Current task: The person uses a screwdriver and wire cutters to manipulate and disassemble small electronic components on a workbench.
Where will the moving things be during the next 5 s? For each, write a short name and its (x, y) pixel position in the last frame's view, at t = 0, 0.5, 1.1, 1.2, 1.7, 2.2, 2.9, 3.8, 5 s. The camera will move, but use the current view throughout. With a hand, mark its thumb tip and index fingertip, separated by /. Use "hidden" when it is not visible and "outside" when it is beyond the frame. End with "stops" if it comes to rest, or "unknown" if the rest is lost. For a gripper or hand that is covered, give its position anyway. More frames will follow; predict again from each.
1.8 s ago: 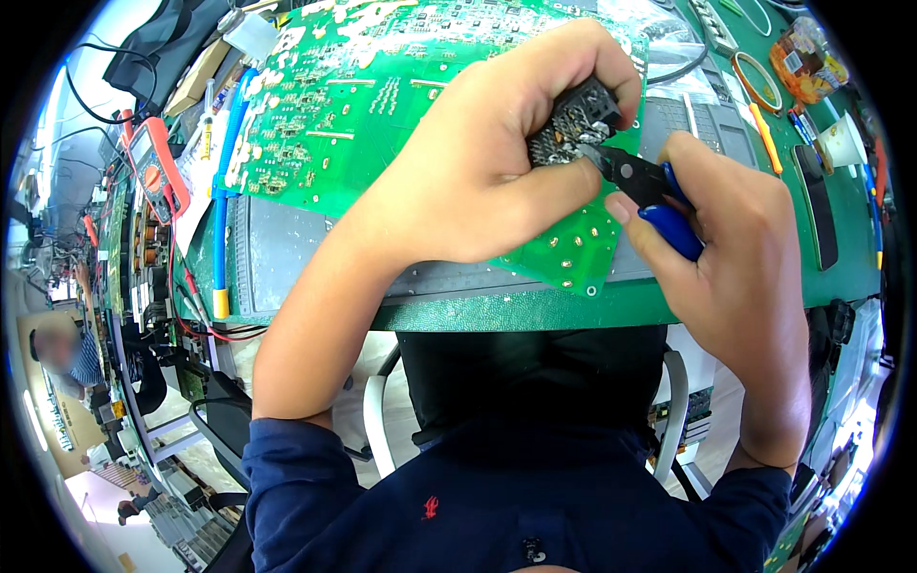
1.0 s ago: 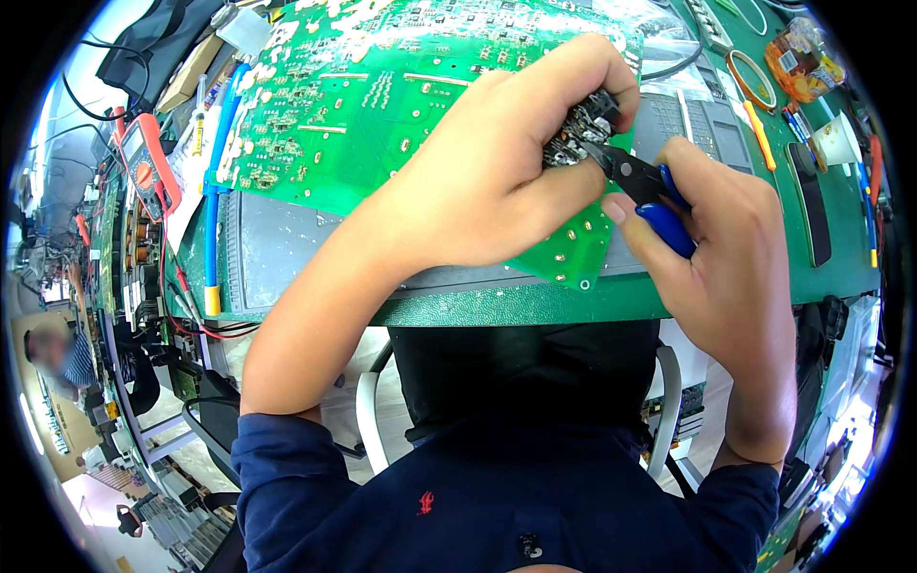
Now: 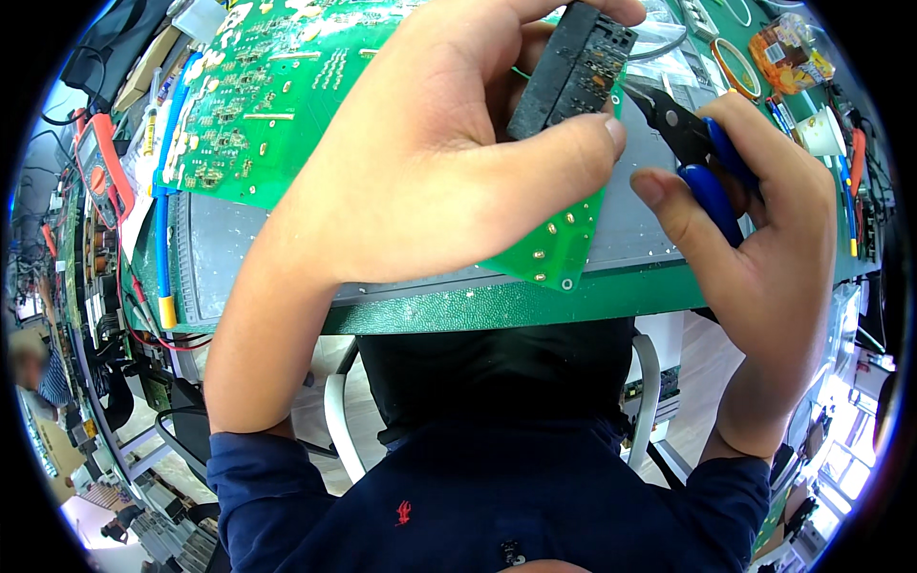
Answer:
black multi-pin connector: (572, 74) (574, 86) (577, 85) (583, 85) (579, 115) (530, 106) (436, 100) (587, 141) (587, 182)
blue-handled wire cutters: (695, 146) (690, 147) (679, 160) (687, 163) (693, 167) (792, 162) (687, 128) (769, 133) (765, 147)
left hand: (560, 131)/(574, 93) (560, 120)/(572, 103) (565, 89)/(572, 100) (568, 78)/(572, 98) (561, 22)/(578, 78) outside outside outside/(620, 48) outside/(641, 75)
right hand: (650, 183)/(688, 133) (645, 172)/(686, 133) (644, 165)/(684, 145) (648, 171)/(685, 150) (652, 163)/(701, 171) (726, 115)/(763, 155) (645, 131)/(710, 124) (649, 146)/(642, 117) (695, 117)/(717, 106)

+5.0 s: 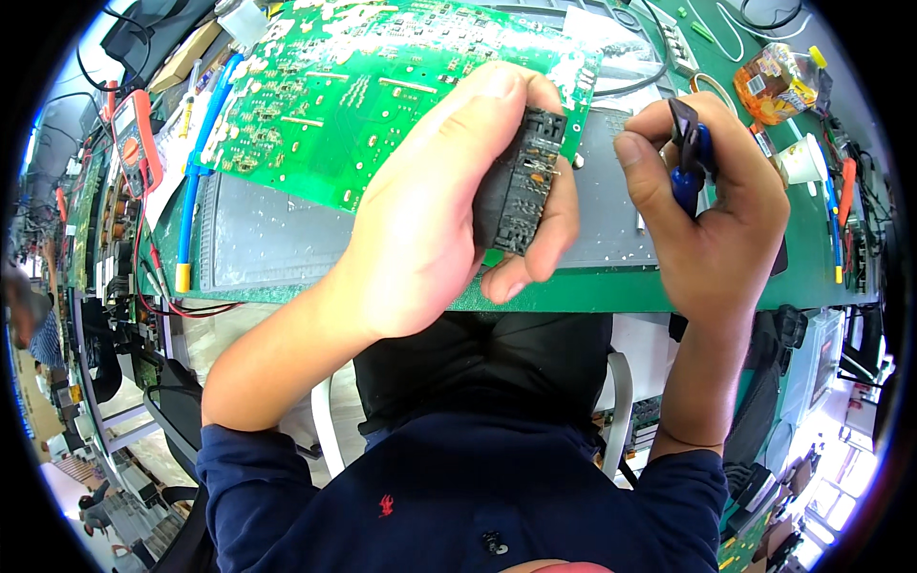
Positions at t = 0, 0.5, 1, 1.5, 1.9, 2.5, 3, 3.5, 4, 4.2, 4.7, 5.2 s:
black multi-pin connector: (521, 180) (520, 183) (523, 189) (548, 202) (555, 215) (356, 240) (342, 251) (350, 257) (346, 257) (342, 256) (339, 265) (344, 266)
blue-handled wire cutters: (689, 155) (696, 158) (697, 157) (698, 195) (691, 225) (787, 248) (725, 239) (711, 232) (709, 221) (716, 213) (695, 190) (690, 191)
left hand: (484, 50)/(570, 105) (486, 62)/(581, 115) (495, 70)/(593, 120) (513, 60)/(595, 130) (523, 82)/(584, 139) (276, 202)/(359, 179) (301, 232)/(334, 199) (333, 248)/(333, 206) (346, 245)/(333, 209) (357, 245)/(336, 206) (337, 274)/(319, 217) (294, 266)/(317, 210)
right hand: (628, 136)/(644, 125) (635, 145)/(654, 130) (636, 146)/(652, 134) (632, 182)/(645, 161) (605, 222)/(614, 188) (766, 220)/(767, 212) (698, 226)/(717, 207) (690, 229)/(709, 204) (697, 234)/(721, 199) (700, 228)/(725, 191) (680, 206)/(702, 167) (730, 186)/(744, 174)

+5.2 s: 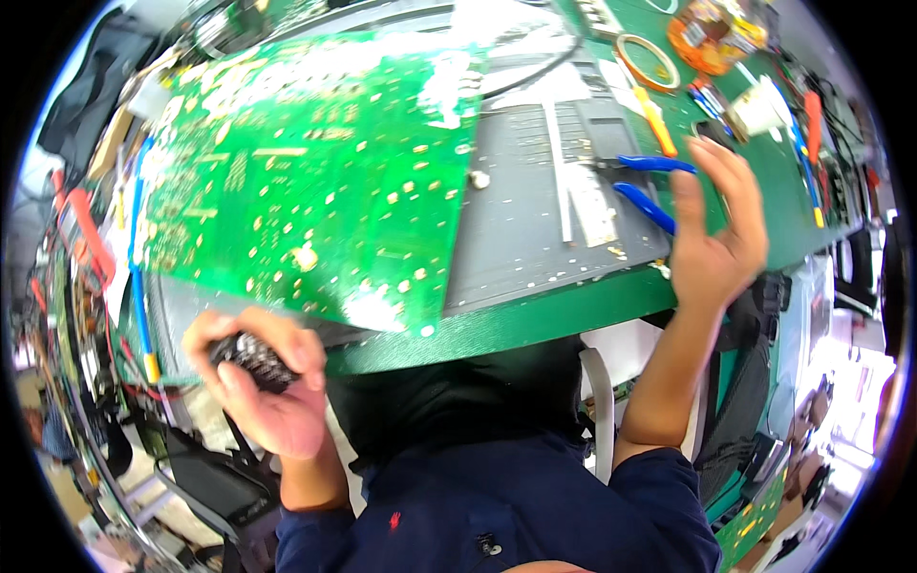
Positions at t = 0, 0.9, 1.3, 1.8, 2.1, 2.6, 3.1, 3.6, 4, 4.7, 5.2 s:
black multi-pin connector: (255, 361) (417, 342) (417, 345) (421, 340) (413, 329) (409, 328) (405, 328) (411, 325) (410, 329) (419, 360) (430, 333)
left hand: (209, 376)/(221, 311) (386, 333)/(420, 263) (386, 357)/(425, 257) (404, 370)/(415, 253) (402, 356)/(404, 239) (401, 353)/(390, 236) (396, 348)/(383, 239) (400, 343)/(396, 242) (402, 350)/(402, 244) (442, 419)/(400, 226) (445, 378)/(386, 289)
right hand: (681, 168)/(696, 151) (456, 318)/(451, 304) (457, 311)/(459, 301) (460, 315)/(462, 306) (457, 324)/(454, 297) (446, 345)/(446, 295) (447, 336)/(442, 300) (450, 344)/(447, 312) (451, 348)/(445, 314) (452, 375)/(440, 284) (466, 358)/(466, 242)

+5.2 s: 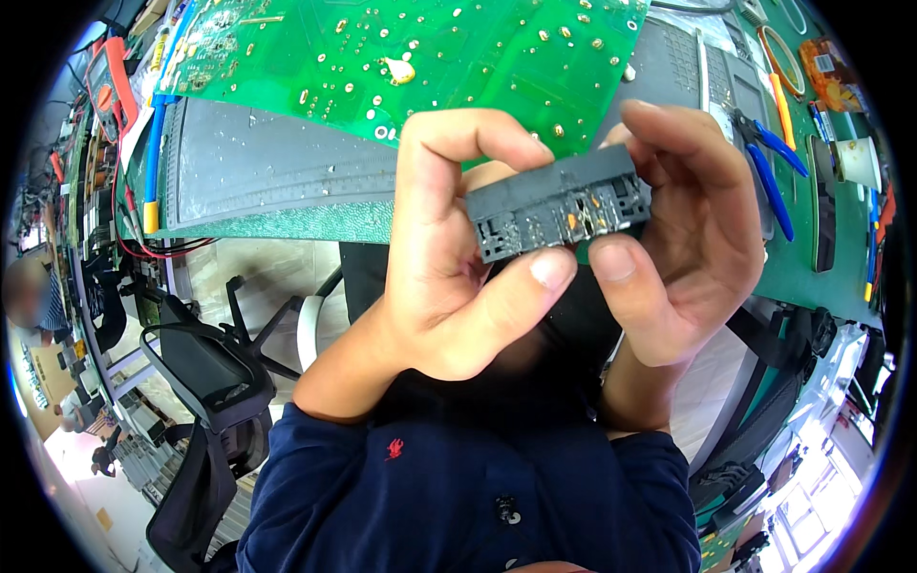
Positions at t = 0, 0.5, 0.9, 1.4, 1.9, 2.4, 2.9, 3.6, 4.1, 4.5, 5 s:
black multi-pin connector: (557, 203) (568, 195) (575, 195) (576, 196) (571, 197) (595, 238) (711, 269) (699, 202) (684, 202) (668, 193) (675, 200)
blue-handled wire cutters: (757, 148) (757, 148) (757, 148) (757, 148) (757, 148) (757, 148) (754, 146) (856, 203) (796, 197) (761, 182) (774, 177)
left hand: (565, 269)/(510, 129) (585, 253)/(513, 106) (580, 254)/(532, 129) (577, 245)/(537, 138) (576, 248)/(528, 137) (598, 279)/(591, 208) (690, 302)/(711, 230) (674, 217)/(689, 192) (668, 210)/(683, 187) (668, 210)/(672, 175) (649, 218)/(671, 180)
right hand: (590, 253)/(630, 109) (599, 236)/(616, 98) (605, 238)/(617, 101) (602, 234)/(622, 108) (591, 240)/(614, 109) (764, 185)/(810, 145) (762, 178)/(781, 138) (865, 259)/(850, 208) (830, 232)/(799, 229) (768, 190)/(790, 182) (770, 240)/(799, 180)

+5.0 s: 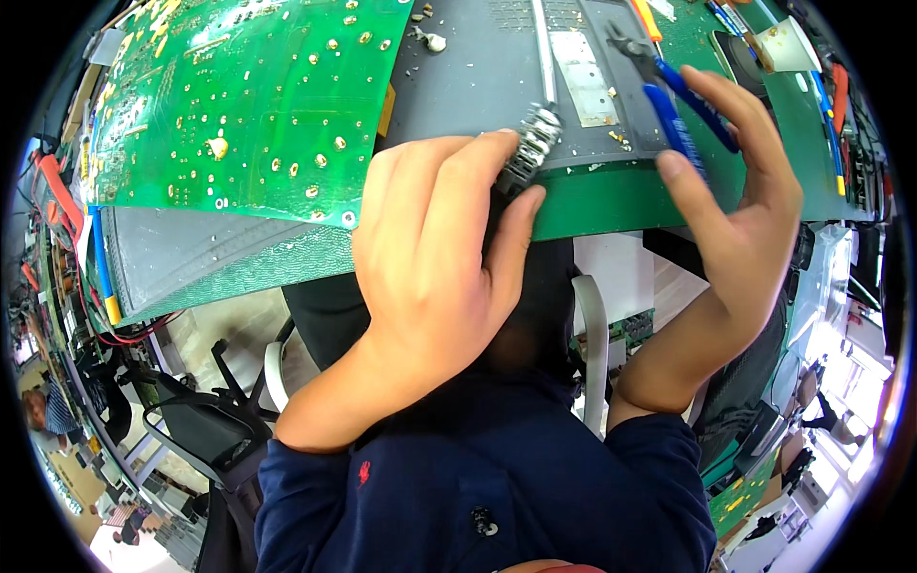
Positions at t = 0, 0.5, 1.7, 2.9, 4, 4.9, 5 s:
black multi-pin connector: (527, 153) (544, 150) (552, 142) (536, 140) (572, 147) hidden hidden
blue-handled wire cutters: (661, 83) (656, 155) (613, 140) (615, 155) (626, 160) (620, 180) (619, 179)
left hand: (511, 183)/(504, 134) (474, 166)/(507, 111) (506, 138)/(541, 133) (502, 151)/(527, 119) (520, 158)/(547, 133) (556, 180)/(550, 172) (555, 179)/(548, 171)
right hand: (678, 156)/(693, 75) (694, 219)/(664, 150) (660, 189)/(631, 140) (661, 194)/(646, 156) (671, 198)/(654, 162) (657, 222)/(658, 176) (656, 222)/(658, 176)

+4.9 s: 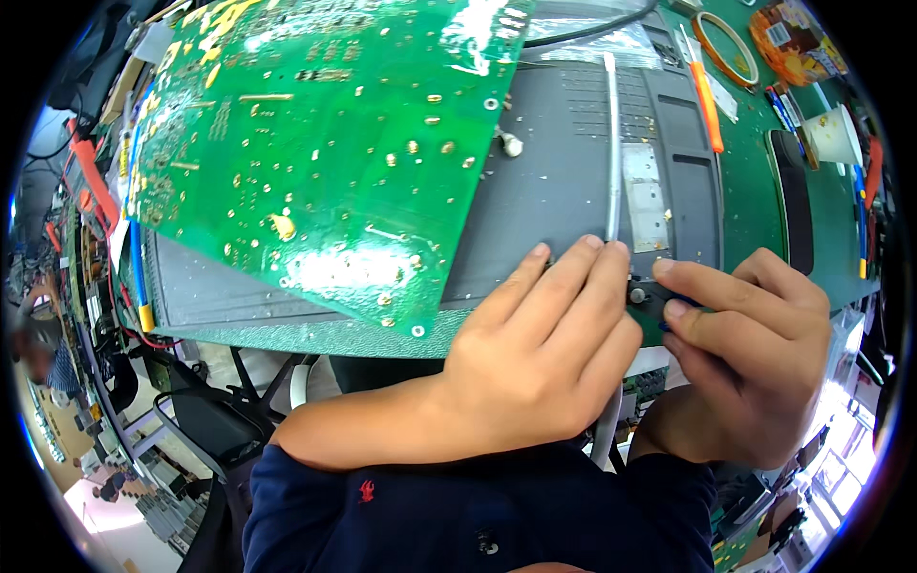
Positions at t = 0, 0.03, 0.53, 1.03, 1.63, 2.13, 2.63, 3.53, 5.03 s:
black multi-pin connector: hidden hidden hidden (608, 258) (604, 237) (601, 261) (607, 275) (592, 235) (601, 267)
blue-handled wire cutters: (659, 302) (658, 302) (659, 290) (716, 176) (727, 134) (719, 141) (709, 146) (771, 208) (662, 261)
left hand: (604, 298)/(601, 293) (603, 297)/(599, 293) (592, 281)/(595, 275) (598, 273)/(612, 242) (608, 258)/(615, 206) (594, 286)/(618, 225) (597, 298)/(628, 231) (602, 248)/(588, 218) (571, 254)/(589, 221)
right hand: (682, 344)/(692, 314) (681, 344)/(692, 314) (676, 328)/(687, 303) (711, 191)/(729, 159) (716, 117)/(736, 105) (699, 123)/(719, 100) (682, 135)/(705, 105) (750, 223)/(770, 141) (643, 280)/(668, 232)

